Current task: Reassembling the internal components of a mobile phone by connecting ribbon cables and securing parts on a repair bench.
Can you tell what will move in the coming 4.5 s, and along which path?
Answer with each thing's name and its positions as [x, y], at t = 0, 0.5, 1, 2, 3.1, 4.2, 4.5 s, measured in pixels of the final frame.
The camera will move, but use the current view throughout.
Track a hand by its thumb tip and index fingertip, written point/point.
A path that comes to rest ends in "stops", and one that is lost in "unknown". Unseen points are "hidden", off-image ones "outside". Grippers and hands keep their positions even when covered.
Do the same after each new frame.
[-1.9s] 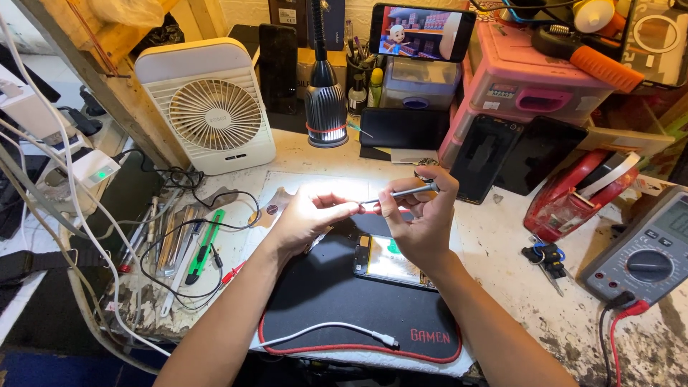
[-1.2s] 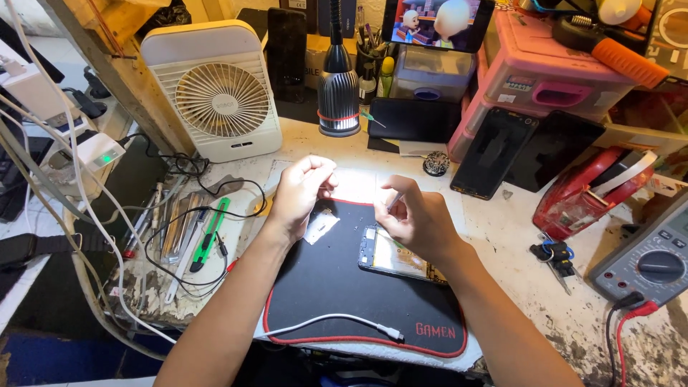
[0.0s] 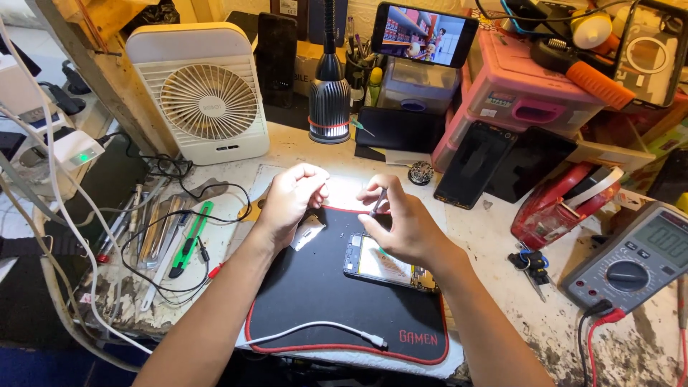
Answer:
right hand: [362, 219]/[369, 190] [366, 222]/[364, 197] [365, 219]/[364, 196] [367, 226]/[354, 196] [358, 221]/[360, 197] [359, 212]/[366, 197] [358, 212]/[366, 196]

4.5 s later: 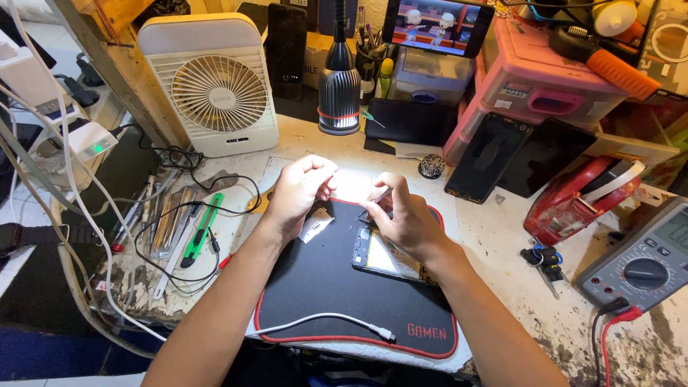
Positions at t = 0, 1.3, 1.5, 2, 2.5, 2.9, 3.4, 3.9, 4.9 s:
silver precision screwdriver: [378, 200] [379, 211] [378, 213] [377, 214] [376, 214] [369, 216] stops
right hand: [367, 206]/[376, 189] [372, 223]/[374, 199] [370, 221]/[370, 199] [369, 222]/[368, 199] [370, 223]/[368, 198] [360, 233]/[355, 204] [363, 226]/[361, 204] [355, 224]/[363, 198] [360, 225]/[358, 199]

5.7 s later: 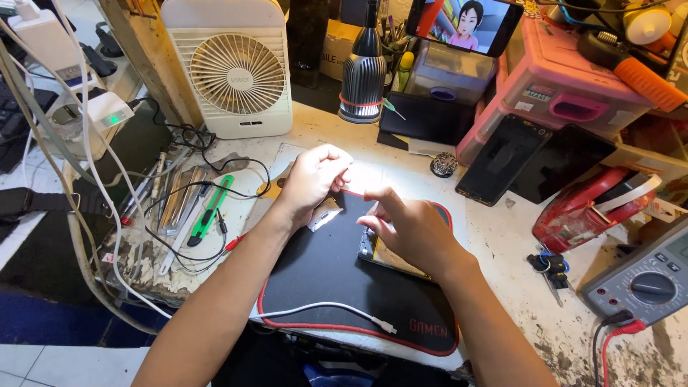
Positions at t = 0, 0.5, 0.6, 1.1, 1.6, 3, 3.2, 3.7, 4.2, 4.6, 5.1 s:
silver precision screwdriver: [373, 214] [372, 219] [372, 218] [374, 214] [373, 213] [381, 209] [388, 203] [386, 200] [388, 200] [390, 207] [393, 209]
right hand: [372, 223]/[364, 198] [357, 225]/[363, 202] [360, 233]/[357, 202] [371, 222]/[365, 197] [367, 220]/[365, 195] [369, 216]/[377, 197] [374, 211]/[387, 192] [373, 205]/[383, 189] [375, 207]/[389, 190] [373, 209]/[390, 192] [377, 214]/[388, 198]

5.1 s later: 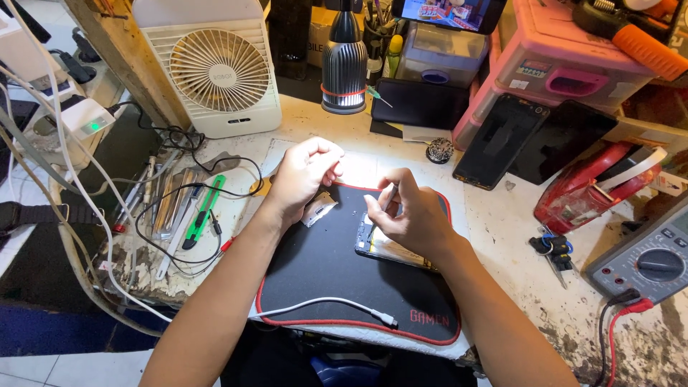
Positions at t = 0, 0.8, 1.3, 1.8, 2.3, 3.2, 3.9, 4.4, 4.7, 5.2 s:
silver precision screwdriver: [387, 199] [382, 203] [377, 206] [371, 218] [368, 221] [367, 218] [383, 206] [379, 212] [370, 220] [372, 220]
left hand: [337, 152]/[342, 156] [338, 152]/[342, 157] [338, 153]/[344, 157] [355, 238]/[343, 240] [360, 243]/[347, 246] stops
right hand: [371, 205]/[381, 188] [372, 210]/[375, 192] [368, 212]/[369, 196] [376, 227]/[362, 206] [373, 234]/[352, 212] [372, 226]/[364, 207] [369, 225]/[372, 196] [373, 224]/[373, 203] [373, 234]/[362, 213] [376, 234]/[366, 213]

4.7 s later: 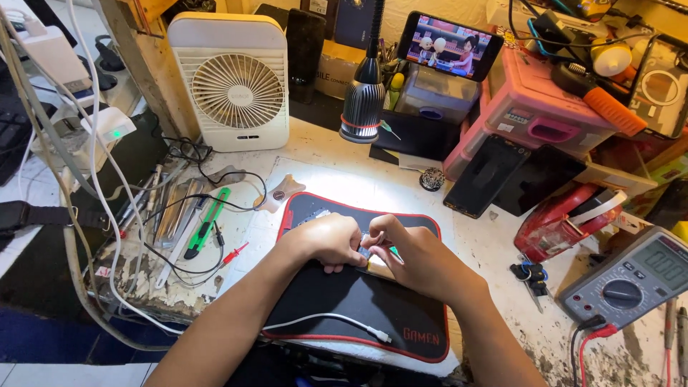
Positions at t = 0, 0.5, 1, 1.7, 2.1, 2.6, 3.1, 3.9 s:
silver precision screwdriver: [376, 241] [376, 241] [382, 236] [382, 220] [380, 222] [380, 221] [390, 225] [396, 224]
left hand: [360, 264]/[348, 265] [360, 264]/[349, 265] [362, 266]/[347, 266] [345, 209]/[338, 219] [339, 208]/[334, 214] [341, 214]/[337, 217] [346, 222]/[347, 220] [360, 243]/[362, 240]
right hand: [378, 254]/[370, 233] [379, 254]/[372, 234] [382, 250]/[376, 224] [373, 226]/[386, 208] [370, 230]/[382, 212] [370, 229]/[383, 212] [377, 232]/[396, 214] [381, 230]/[400, 213]

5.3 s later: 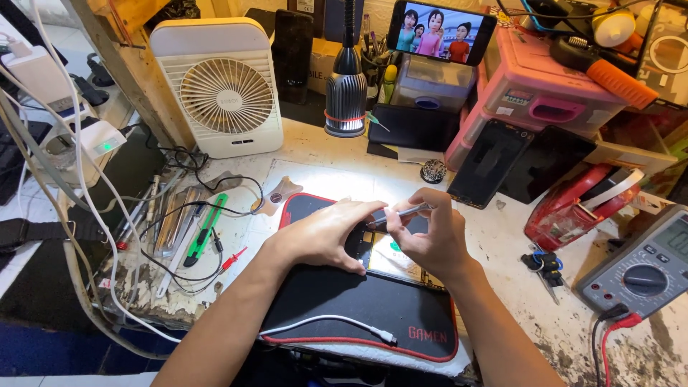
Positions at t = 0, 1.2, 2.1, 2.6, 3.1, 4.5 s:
silver precision screwdriver: [400, 214] [384, 222] [370, 233] [368, 233] [367, 231] [372, 226]
opened phone with exposed battery: [404, 258] [398, 239] stops
left hand: [363, 275]/[387, 197] [336, 203]/[347, 194] [341, 206]/[348, 202] stops
right hand: [391, 216]/[411, 200] [375, 230]/[377, 209] [361, 245]/[362, 223] [360, 237]/[367, 222] [358, 246]/[359, 220] [364, 239]/[359, 216]

